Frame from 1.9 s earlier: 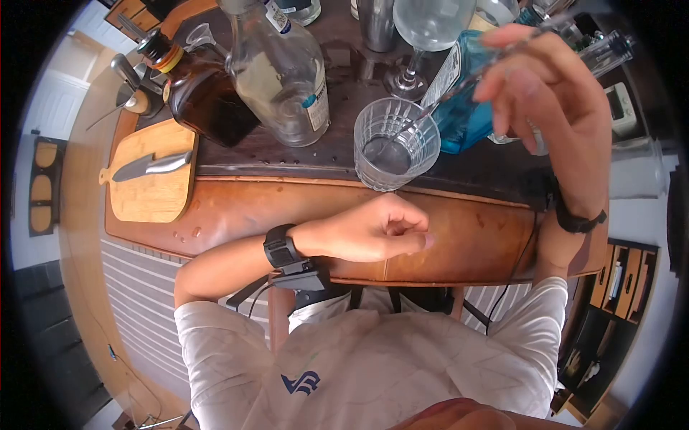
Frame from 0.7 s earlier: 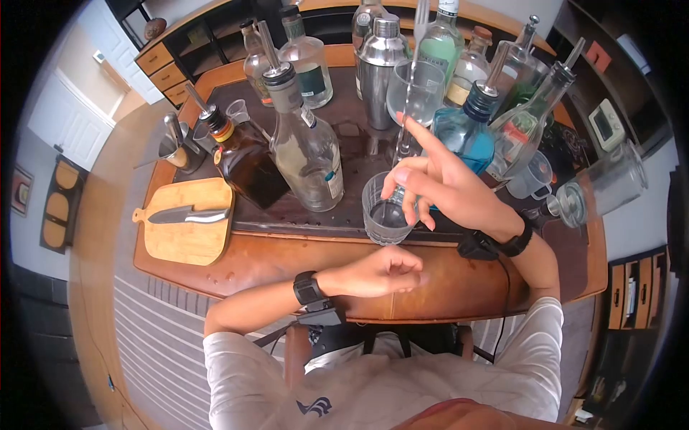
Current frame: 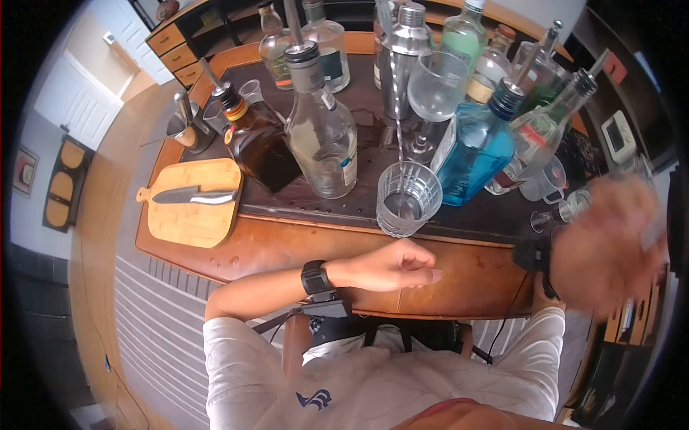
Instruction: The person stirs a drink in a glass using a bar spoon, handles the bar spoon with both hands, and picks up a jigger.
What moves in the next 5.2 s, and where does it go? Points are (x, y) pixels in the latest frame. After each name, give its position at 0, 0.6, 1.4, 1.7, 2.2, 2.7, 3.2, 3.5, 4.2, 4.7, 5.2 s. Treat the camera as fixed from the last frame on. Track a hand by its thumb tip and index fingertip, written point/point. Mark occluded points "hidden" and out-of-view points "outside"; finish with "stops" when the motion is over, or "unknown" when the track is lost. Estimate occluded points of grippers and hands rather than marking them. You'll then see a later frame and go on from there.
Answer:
twisted metal bar spoon: (397, 116) (397, 116) (397, 116) (402, 125) (396, 122) (423, 106) (471, 130) (484, 148) (481, 149) (428, 128) (471, 137)
left hand: (439, 278)/(411, 285) (437, 281)/(412, 286) (406, 204)/(410, 160) (406, 196)/(410, 157) (396, 186)/(406, 153) (401, 213)/(416, 164) (406, 240)/(426, 194) (387, 218)/(401, 198) (383, 202)/(390, 200) (383, 184)/(389, 183) (484, 311)/(470, 303)

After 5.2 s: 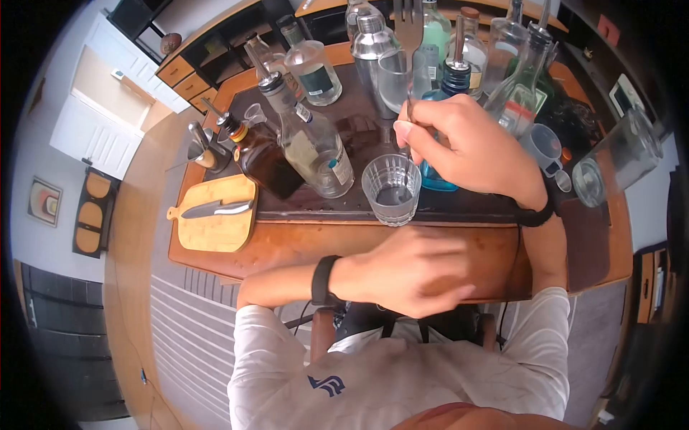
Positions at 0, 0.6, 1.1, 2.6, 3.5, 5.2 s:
twisted metal bar spoon: (410, 120) (403, 122) (402, 133) (405, 132) (407, 126) (401, 130)
left hand: (463, 286)/(449, 279) (443, 311)/(447, 288) (439, 309)/(446, 288) (442, 302)/(440, 287) stops
right hand: (402, 128)/(411, 137) (399, 121)/(397, 129) (391, 129)/(399, 143) (395, 126)/(401, 141) (398, 114)/(405, 126) (390, 121)/(397, 136)

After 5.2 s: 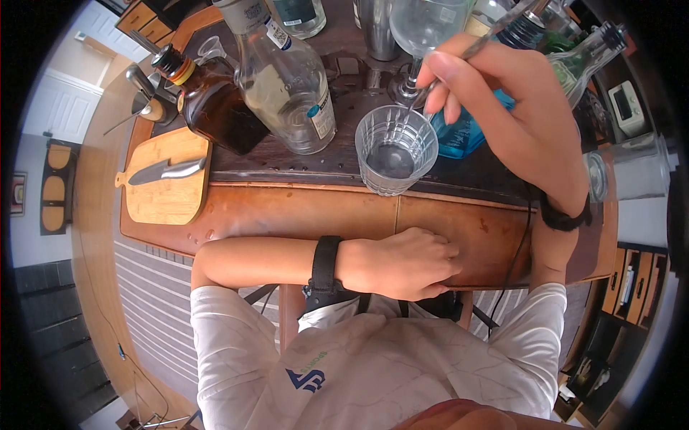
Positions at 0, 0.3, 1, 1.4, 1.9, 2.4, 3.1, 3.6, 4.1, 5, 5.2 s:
twisted metal bar spoon: (442, 77) (459, 81) (450, 82) (458, 73) (442, 74) (443, 78) (453, 71) (444, 81) (449, 80) (443, 72) (456, 78)
right hand: (439, 59)/(433, 84) (450, 65)/(445, 94) (442, 65)/(435, 93) (448, 54)/(445, 83) (437, 56)/(431, 82) (438, 58)/(433, 87) (445, 54)/(440, 80) (441, 63)/(431, 86) (440, 64)/(437, 93) (438, 53)/(431, 80) (445, 60)/(441, 89)

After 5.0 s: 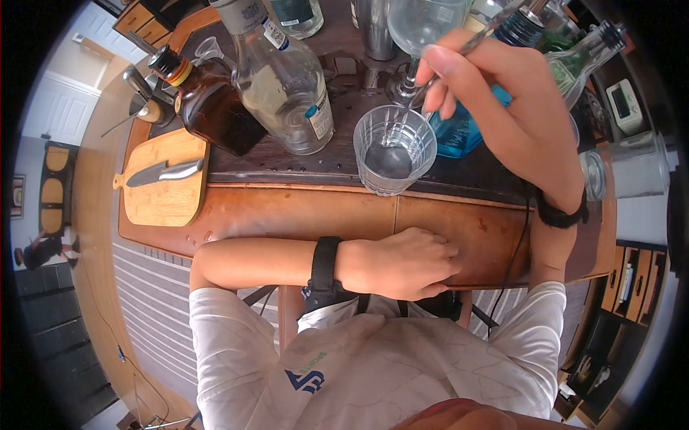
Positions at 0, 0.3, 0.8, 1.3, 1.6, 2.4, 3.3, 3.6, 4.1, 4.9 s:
twisted metal bar spoon: (441, 72) (454, 77) (457, 79) (455, 70) (445, 78) (451, 71) (451, 78) (450, 70) (449, 72) (461, 71)
right hand: (436, 53)/(429, 79) (443, 60)/(439, 88) (446, 58)/(444, 89) (444, 51)/(442, 82) (437, 57)/(432, 87) (444, 50)/(440, 78) (440, 60)/(443, 90) (440, 49)/(440, 78) (440, 56)/(438, 84) (451, 54)/(448, 81)

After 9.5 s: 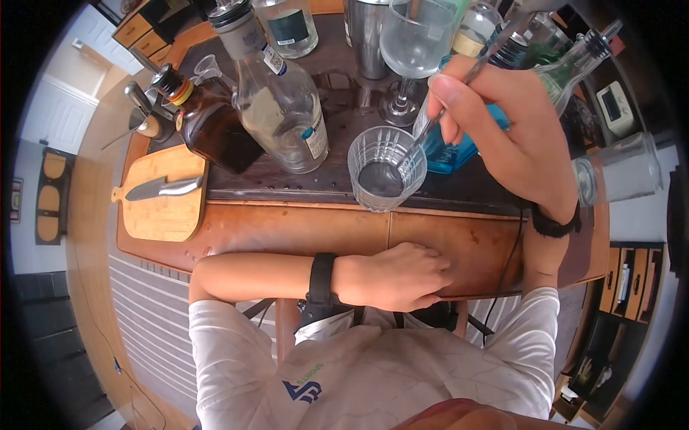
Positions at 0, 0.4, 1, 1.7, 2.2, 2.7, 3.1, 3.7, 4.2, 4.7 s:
twisted metal bar spoon: (451, 101) (444, 101) (451, 106) (446, 103) (450, 105) (450, 99) (436, 96) (434, 98) (438, 100) (443, 99)
right hand: (441, 83)/(439, 112) (436, 86)/(434, 116) (439, 91)/(438, 122) (437, 90)/(435, 117) (442, 91)/(442, 118) (441, 83)/(439, 108) (431, 79)/(425, 106) (428, 79)/(422, 106) (428, 83)/(425, 113) (432, 83)/(430, 113)

